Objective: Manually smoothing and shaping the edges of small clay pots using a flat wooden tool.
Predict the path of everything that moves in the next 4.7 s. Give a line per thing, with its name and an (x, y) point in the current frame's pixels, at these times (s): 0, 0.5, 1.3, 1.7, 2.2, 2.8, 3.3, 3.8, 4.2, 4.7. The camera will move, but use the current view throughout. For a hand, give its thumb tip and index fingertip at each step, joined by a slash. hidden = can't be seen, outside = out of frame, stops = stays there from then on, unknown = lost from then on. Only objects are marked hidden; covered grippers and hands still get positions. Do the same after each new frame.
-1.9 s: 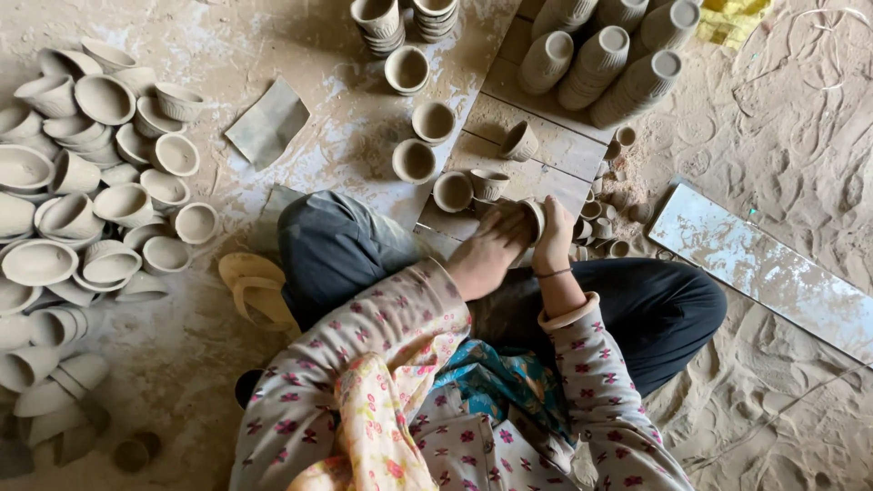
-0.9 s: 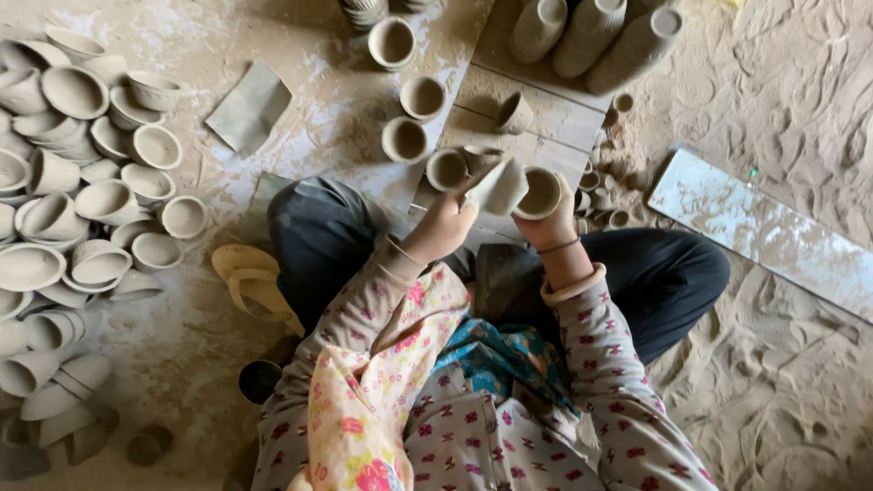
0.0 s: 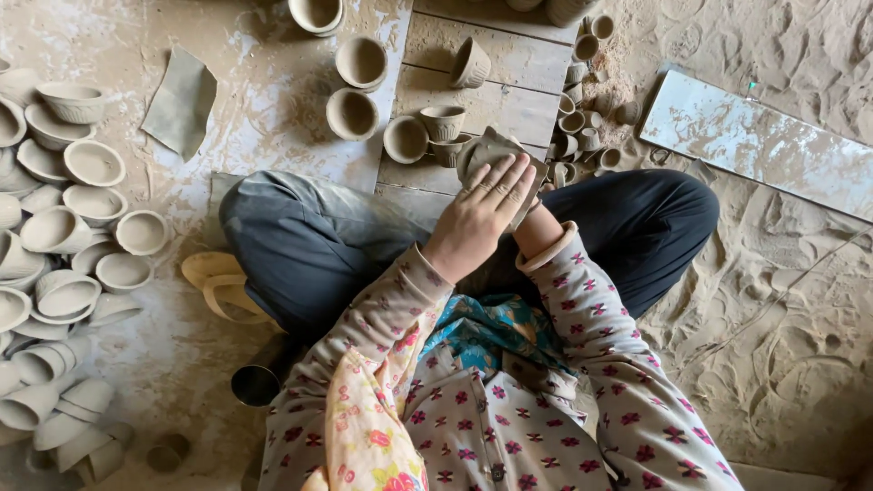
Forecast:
grey sandpaper sheet: (496, 164) (439, 125) (430, 148) (424, 139) (445, 128) (455, 126) (462, 140) (452, 131) (445, 139) (427, 133)
small ribbed clay cup: (516, 180) (489, 166) (467, 146) (452, 147) (476, 140) (479, 141) (474, 143) (470, 144) (460, 154) (458, 138)
left hand: (498, 193)/(525, 160) (435, 154)/(455, 115) (433, 163)/(439, 133) (427, 153)/(432, 125) (451, 172)/(458, 123) (458, 167)/(469, 123) (461, 166)/(472, 127) (446, 159)/(448, 111) (440, 163)/(444, 116) (430, 163)/(431, 114)
right hand: (516, 134)/(482, 129) (511, 136)/(486, 141) (499, 129)/(466, 124) (472, 164)/(457, 148) (479, 151)/(470, 141) (481, 150)/(476, 146) (483, 153)/(476, 143) (484, 158)/(479, 151) (471, 162)/(463, 149) (469, 162)/(463, 142)

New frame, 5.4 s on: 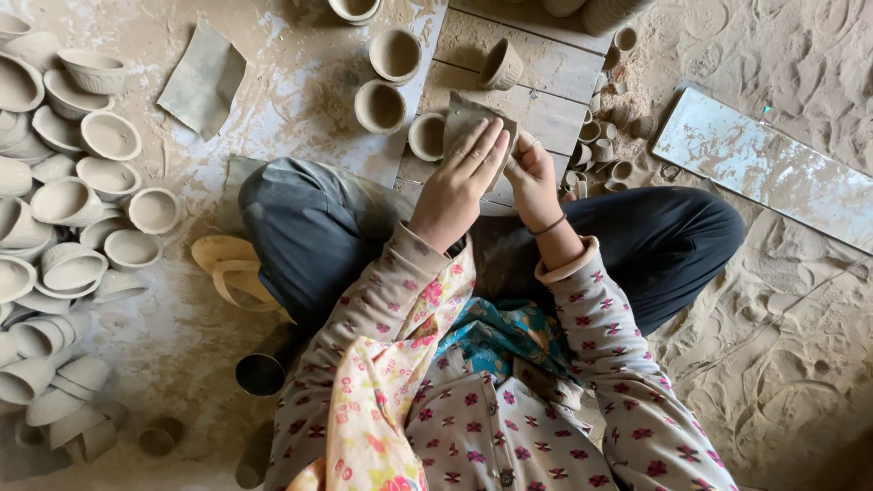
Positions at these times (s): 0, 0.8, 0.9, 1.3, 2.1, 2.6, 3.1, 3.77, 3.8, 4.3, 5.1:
grey sandpaper sheet: (480, 128) (470, 124) (461, 119) (460, 125) (465, 135) (450, 115) (460, 129) (474, 122) (476, 125) (454, 125) (479, 124)
small ribbed clay cup: (502, 145) (497, 145) (491, 144) (489, 143) (502, 155) (476, 150) (485, 147) (493, 145) (496, 147) (484, 141) (502, 146)
left hand: (470, 154)/(498, 123) (470, 154)/(490, 112) (459, 148)/(473, 96) (462, 153)/(475, 101) (476, 157)/(488, 108) (443, 137)/(454, 81) (450, 162)/(461, 115) (462, 144)/(474, 102) (469, 151)/(483, 113) (443, 156)/(453, 106) (469, 157)/(493, 118)
right hand: (497, 154)/(495, 138) (497, 157)/(495, 147) (498, 154)/(493, 145) (486, 166)/(486, 129) (488, 164)/(494, 158) (482, 167)/(487, 161) (495, 153)/(484, 141) (496, 151)/(493, 143) (497, 152)/(495, 140) (502, 147)/(493, 131) (491, 163)/(494, 140)

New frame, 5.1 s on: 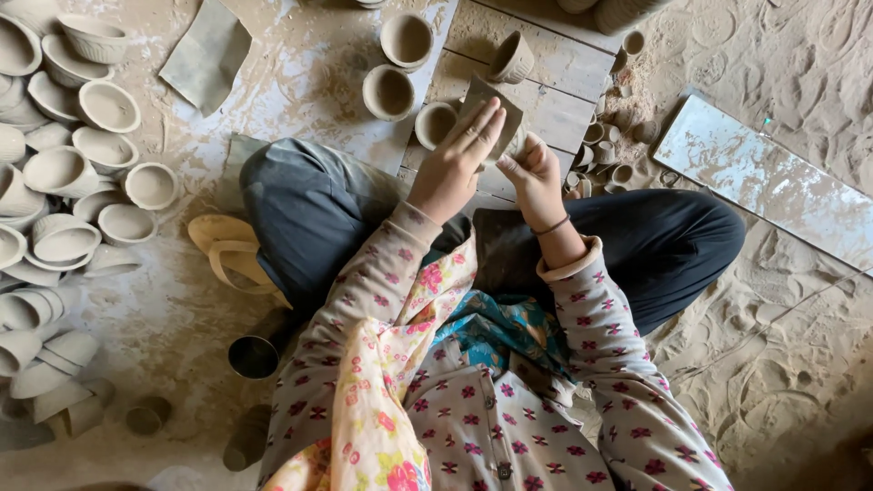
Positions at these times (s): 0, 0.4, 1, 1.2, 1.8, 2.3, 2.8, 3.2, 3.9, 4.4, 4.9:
grey sandpaper sheet: (490, 117) (485, 113) (468, 130) (464, 125) (482, 131) (478, 146) (481, 133) (439, 135) (479, 126) (482, 130) (477, 121)
small ribbed clay cup: (510, 142) (501, 138) (495, 141) (490, 134) (507, 153) (506, 154) (505, 149) (512, 134) (491, 161) (504, 162) (498, 159)
left hand: (477, 150)/(505, 111) (469, 141)/(489, 95) (458, 156)/(470, 108) (449, 153)/(463, 107) (469, 143)/(468, 105) (476, 156)/(472, 117) (476, 150)/(475, 110) (420, 151)/(426, 144) (462, 161)/(484, 109) (481, 172)/(496, 127) (481, 168)/(486, 123)
right hand: (499, 158)/(503, 135) (501, 160)/(503, 141) (510, 145)/(501, 129) (489, 158)/(493, 130) (486, 167)/(494, 151) (494, 165)/(497, 149) (497, 165)/(500, 158) (523, 152)/(522, 130) (490, 179)/(490, 151) (489, 179)/(489, 161) (490, 179)/(491, 159)

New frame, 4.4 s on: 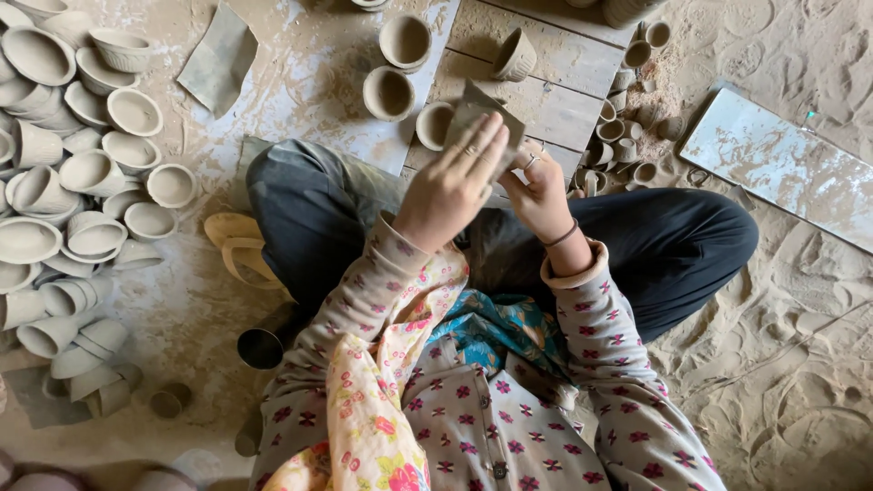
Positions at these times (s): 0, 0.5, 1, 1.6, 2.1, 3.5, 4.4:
grey sandpaper sheet: (486, 123) (482, 114) (485, 130) (490, 119) (478, 116) (474, 131) (464, 145)
small ribbed clay cup: (510, 155) (504, 153) (509, 158) (499, 162) hidden (459, 183) (468, 193)
left hand: (486, 165)/(499, 119) (487, 161)/(491, 116) (502, 158)/(491, 116) (499, 126)/(481, 99) (510, 131)/(482, 83) (474, 108)/(494, 100) (484, 123)/(489, 101)
right hand: (495, 172)/(494, 154) (497, 173)/(497, 152) (497, 169)/(495, 149) (492, 178)/(490, 158) (489, 180)/(485, 162) (473, 205)/(465, 191) (474, 204)/(467, 185)

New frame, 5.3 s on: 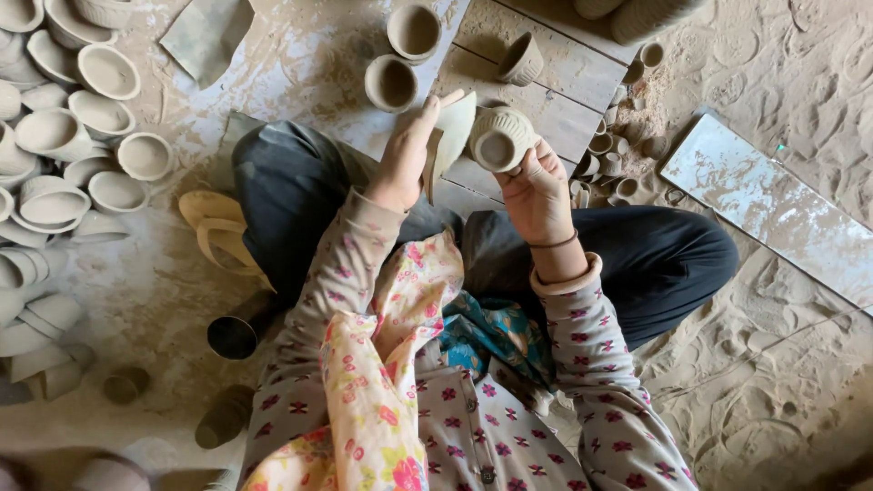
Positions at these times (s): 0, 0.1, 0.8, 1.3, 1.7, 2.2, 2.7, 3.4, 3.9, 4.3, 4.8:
grey sandpaper sheet: (449, 139) (450, 118) (485, 134) (468, 156) (470, 155) (454, 154) (448, 148) (437, 148) (441, 146) (438, 148) (434, 149)
small ribbed clay cup: (501, 139) (502, 134) (508, 158) (546, 115) outside outside outside stops
left hand: (436, 101)/(466, 95) (442, 114)/(460, 89) (513, 142)/(510, 128) (445, 129)/(456, 146) (436, 121)/(449, 141) (421, 121)/(440, 137) (416, 114)/(432, 133) (413, 113)/(423, 135) (417, 111)/(424, 136) (416, 112)/(421, 138) (412, 118)/(431, 124)
right hand: (528, 150)/(514, 137) (531, 144)/(515, 133) (518, 165)/(516, 148) (600, 116)/(558, 96) outside outside outside (569, 94)/(518, 58) (614, 209)/(592, 168) (609, 254)/(597, 200) (397, 418)/(405, 275)

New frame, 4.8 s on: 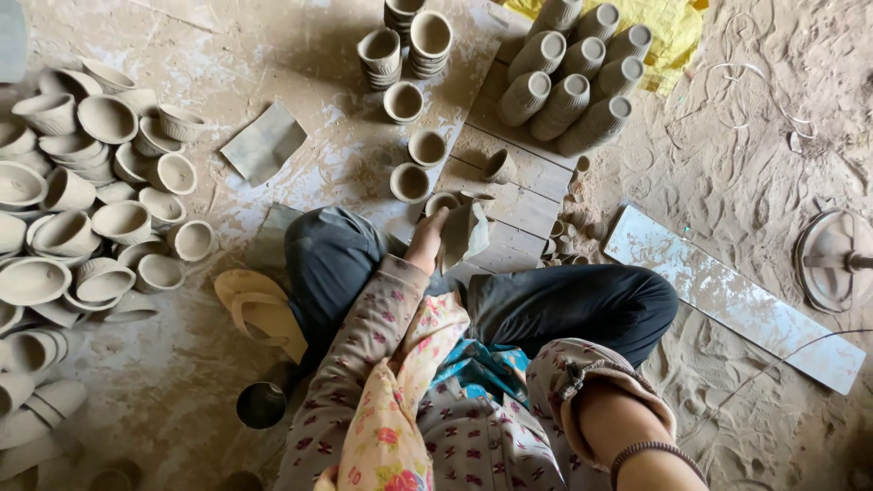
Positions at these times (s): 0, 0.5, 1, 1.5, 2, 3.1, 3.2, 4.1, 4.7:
grey sandpaper sheet: (462, 235) (451, 241) (439, 249) (439, 255) (458, 251) (480, 263) (473, 265) (506, 268) (380, 158)
small ribbed clay cup: (476, 199) (476, 199) (487, 212) (510, 214) (555, 222) (503, 227) (501, 231) (505, 234) (367, 138)
left hand: (445, 211)/(459, 215) (428, 226)/(446, 220) (420, 229)/(448, 221) (420, 235)/(447, 224) (430, 231)/(452, 229) (460, 230)/(487, 234) (454, 230)/(478, 240) (494, 254)/(492, 254) (376, 151)/(372, 154)
right hand: (601, 320)/(587, 233) (505, 227)/(525, 185) (487, 230)/(499, 201) (510, 220)/(513, 219) (575, 223)/(543, 221) (541, 217)/(506, 226) (536, 220)/(503, 230) (527, 227)/(502, 215) (509, 272)/(513, 241)

